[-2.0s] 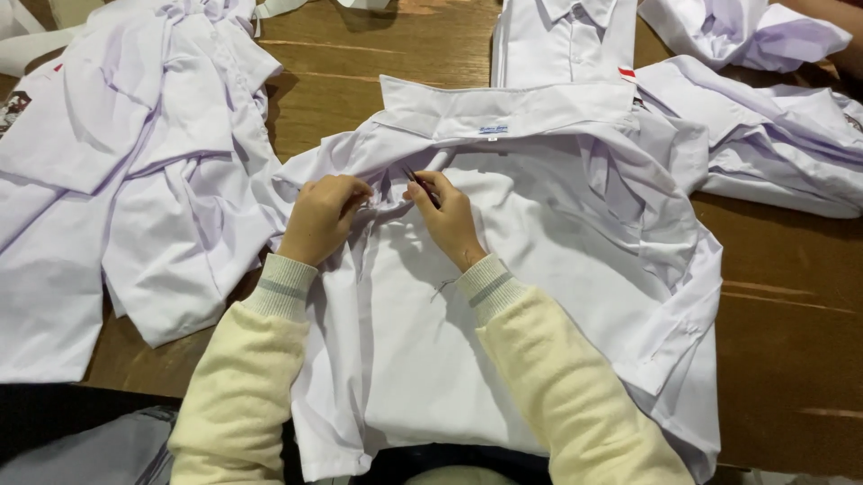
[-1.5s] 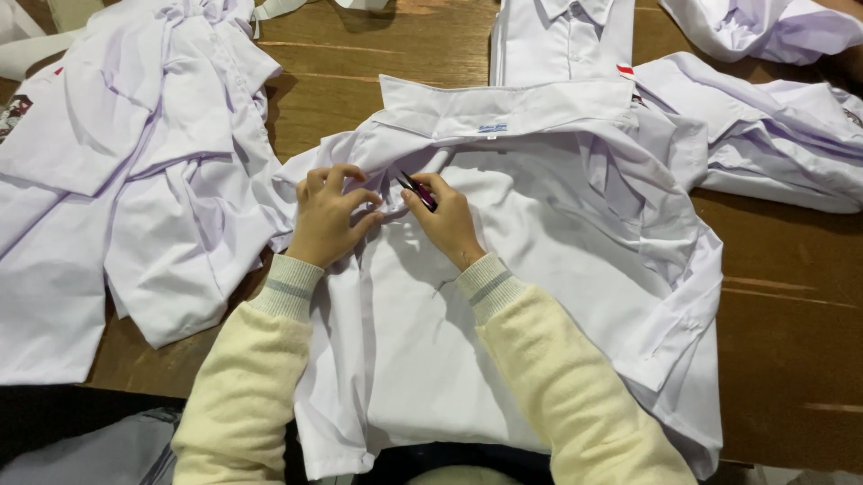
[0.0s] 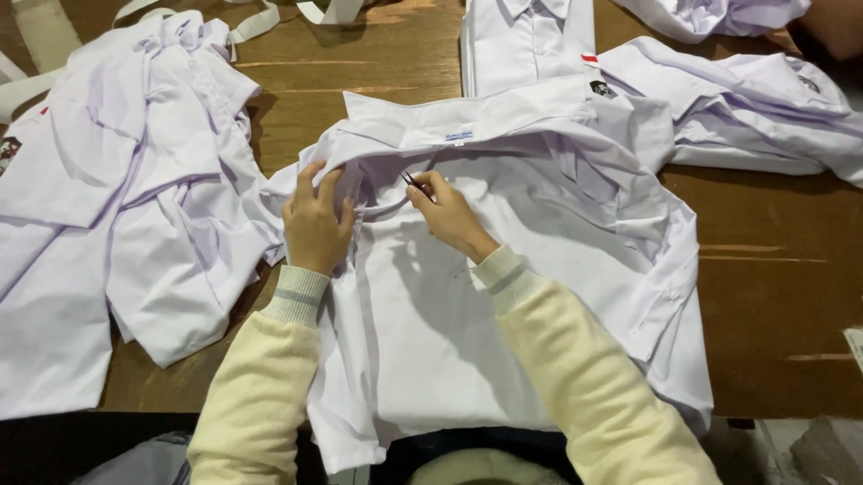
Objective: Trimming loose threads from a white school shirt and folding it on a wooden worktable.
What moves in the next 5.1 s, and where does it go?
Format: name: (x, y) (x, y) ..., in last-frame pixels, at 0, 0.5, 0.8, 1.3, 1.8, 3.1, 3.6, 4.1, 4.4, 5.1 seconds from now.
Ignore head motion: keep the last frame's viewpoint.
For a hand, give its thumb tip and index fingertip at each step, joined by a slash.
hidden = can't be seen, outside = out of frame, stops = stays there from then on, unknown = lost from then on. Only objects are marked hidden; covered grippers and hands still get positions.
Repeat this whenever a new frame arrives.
white school shirt: (485, 269) (480, 272) (488, 273) (512, 266) (515, 266) (535, 266) (509, 265) (506, 269) (510, 267) (522, 266)
black and pink thread snips: (419, 186) (661, 311) (640, 371) (650, 385) (657, 374) hidden (729, 422) (722, 406) (733, 437) (735, 459)
left hand: (345, 204)/(338, 172) (323, 195)/(303, 172) (335, 203)/(318, 182) (435, 214)/(440, 186) (530, 139)/(530, 127) (486, 89)/(483, 64) (450, 100)/(455, 83) (537, 158)/(543, 128) (495, 162)/(521, 123) (555, 95)/(545, 96)
right hand: (409, 188)/(411, 187) (620, 316)/(635, 307) (616, 378)/(624, 361) (614, 389)/(638, 365) (621, 370)/(660, 354) outside (689, 407)/(691, 383) (693, 394)/(702, 397) (706, 424)/(709, 432) (701, 443)/(707, 466)

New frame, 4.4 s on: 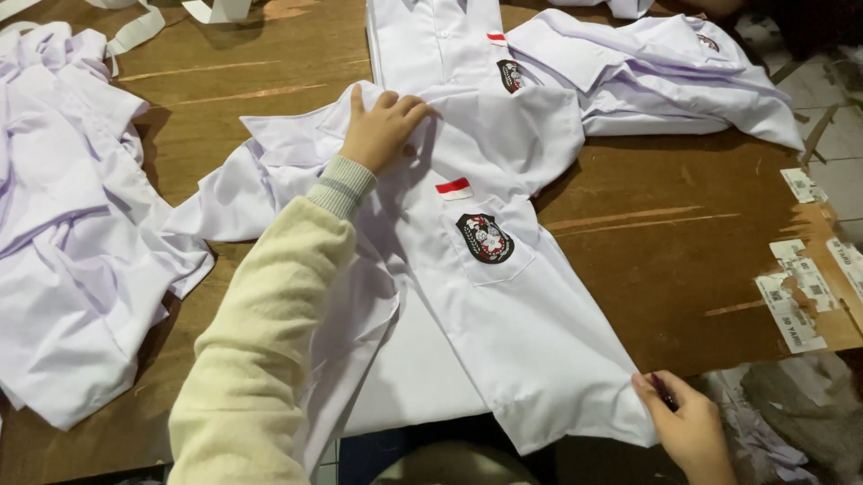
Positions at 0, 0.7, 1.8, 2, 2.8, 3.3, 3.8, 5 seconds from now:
white school shirt: (438, 256) (448, 254) (434, 257) (435, 255) (417, 273) (423, 275) (435, 263) (439, 260)
black and pink thread snips: (662, 391) (663, 411) (579, 166) (595, 139) (628, 204) stops
left hand: (411, 151)/(430, 107) (461, 74)/(450, 76) (522, 381)/(538, 341) (466, 420)/(479, 378) (286, 476)/(275, 477) outside/(427, 483) (207, 214)/(176, 204) (279, 116)/(265, 70)
right hand: (638, 382)/(643, 388) (633, 402)/(641, 422) (545, 159)/(566, 151) (558, 148)/(582, 133) (525, 261)/(533, 219) (442, 434)/(449, 405) (477, 400)/(477, 391) (501, 405)/(487, 350)

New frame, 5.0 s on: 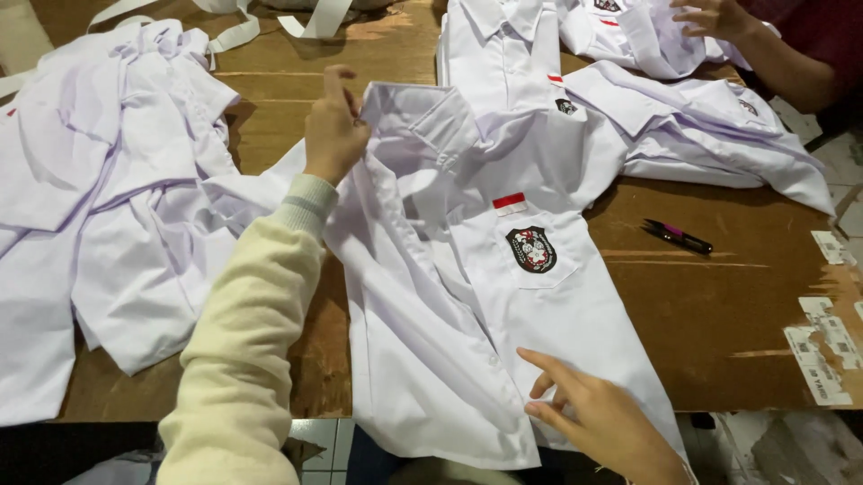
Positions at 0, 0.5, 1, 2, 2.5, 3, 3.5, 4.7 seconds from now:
white school shirt: (479, 269) (478, 268) (468, 268) (496, 245) (502, 234) (475, 259) (469, 268) (477, 283)
left hand: (356, 122)/(354, 80) (370, 119)/(383, 101) (388, 157)/(382, 119) (444, 119)/(443, 97) (493, 88)/(431, 65) (422, 81)/(420, 90) (412, 137)/(405, 106) (429, 134)/(427, 137)
right hand: (530, 408)/(521, 356) (555, 308)/(549, 268) (461, 176)/(471, 100) (560, 141)/(602, 21) (599, 87)/(608, 74) (538, 80)/(541, 80) (510, 110)/(523, 87) (532, 153)/(529, 147)

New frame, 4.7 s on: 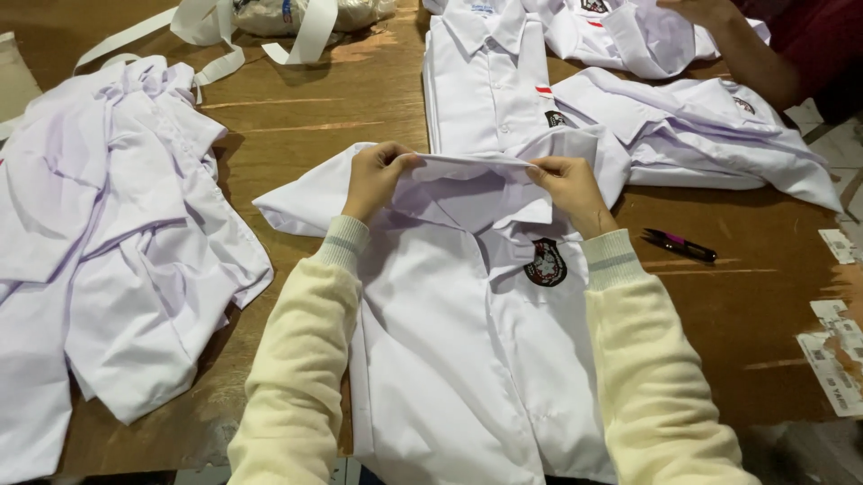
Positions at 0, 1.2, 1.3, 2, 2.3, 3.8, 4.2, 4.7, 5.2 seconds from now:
left hand: (420, 155)/(419, 158) (441, 158)/(440, 138) (475, 191)/(472, 167) (456, 148)/(448, 143) (455, 146)/(451, 141) (485, 159)/(481, 156) (486, 154)/(478, 155) (442, 152)/(426, 146) (411, 164)/(400, 131)
right hand: (526, 167)/(523, 161) (535, 171)/(540, 173) (534, 169)/(537, 169) (530, 159)/(540, 150) (516, 206)/(532, 166) (506, 178)/(509, 167) (517, 175)/(522, 170) (525, 174)/(533, 165) (466, 145)/(467, 139)

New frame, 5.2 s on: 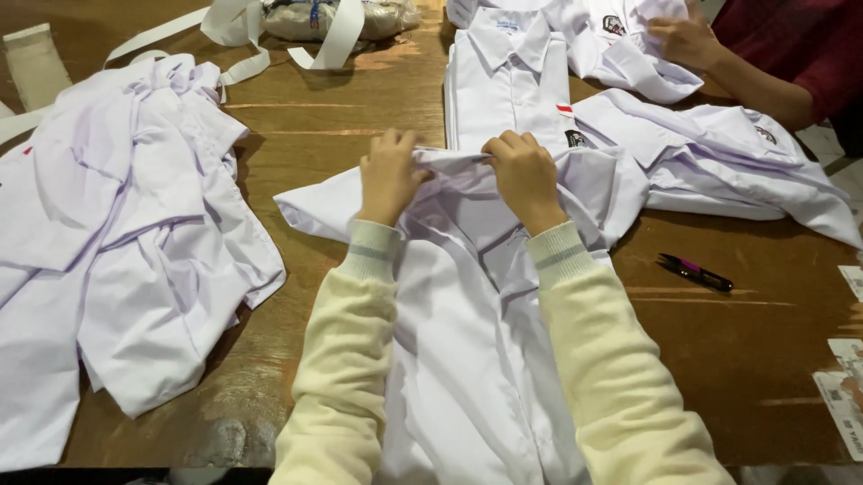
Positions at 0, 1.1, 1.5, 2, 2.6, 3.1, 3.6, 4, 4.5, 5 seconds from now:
white school shirt: (479, 310) (491, 308) (491, 306) (492, 304) (491, 305) (488, 302) (485, 292) (484, 293) (493, 285) (492, 297)
left hand: (430, 176)/(421, 143) (413, 178)/(404, 172) (445, 181)/(438, 170) (456, 174)/(443, 165) (431, 159)/(420, 157) (429, 155)/(419, 160) (438, 128)/(431, 125) (440, 161)/(430, 131) (464, 157)/(444, 123) (447, 164)/(444, 107)
right hand: (487, 161)/(489, 155) (503, 156)/(506, 152) (496, 154)/(500, 154) (487, 155)/(490, 155) (501, 151)/(508, 147) (546, 172)/(546, 164) (523, 149)/(530, 131) (518, 159)/(544, 111) (535, 159)/(531, 127) (530, 154)/(541, 145)

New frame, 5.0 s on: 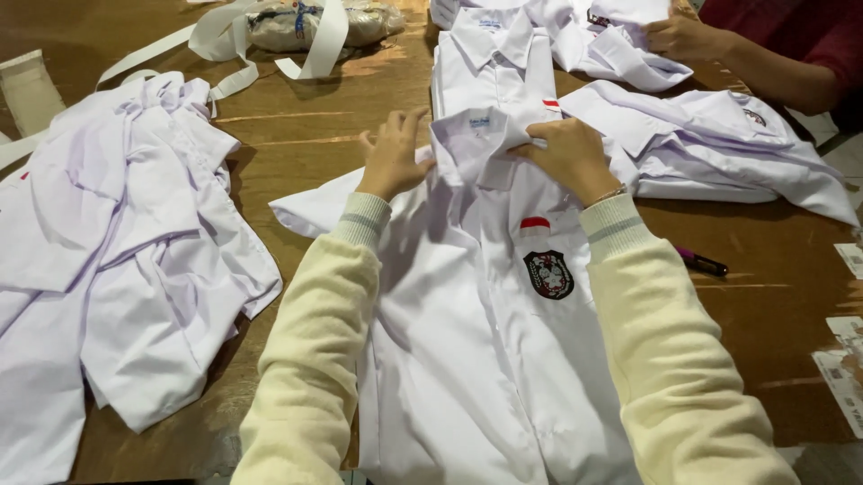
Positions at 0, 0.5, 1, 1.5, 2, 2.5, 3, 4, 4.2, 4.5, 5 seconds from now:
white school shirt: (485, 296) (495, 300) (497, 297) (501, 297) (501, 292) (504, 291) (502, 291) (497, 291) (490, 296) stops
left hand: (434, 166)/(427, 110) (502, 144)/(505, 133) (498, 131)/(506, 122) (509, 124)/(512, 116) (518, 116)/(518, 121) (517, 120)/(516, 126) (523, 125)/(523, 127) (421, 110)/(440, 105) (403, 163)/(408, 154) (426, 172)/(418, 157) (427, 168)/(426, 147)
right hand: (515, 153)/(525, 143) (541, 178)/(560, 147) (633, 190)/(649, 175) (698, 189)/(704, 183) (701, 194)/(732, 182) (701, 208)/(699, 212) (681, 224)/(704, 216) (580, 143)/(592, 120) (490, 154)/(497, 150) (450, 179)/(454, 171) (471, 178)/(477, 172)

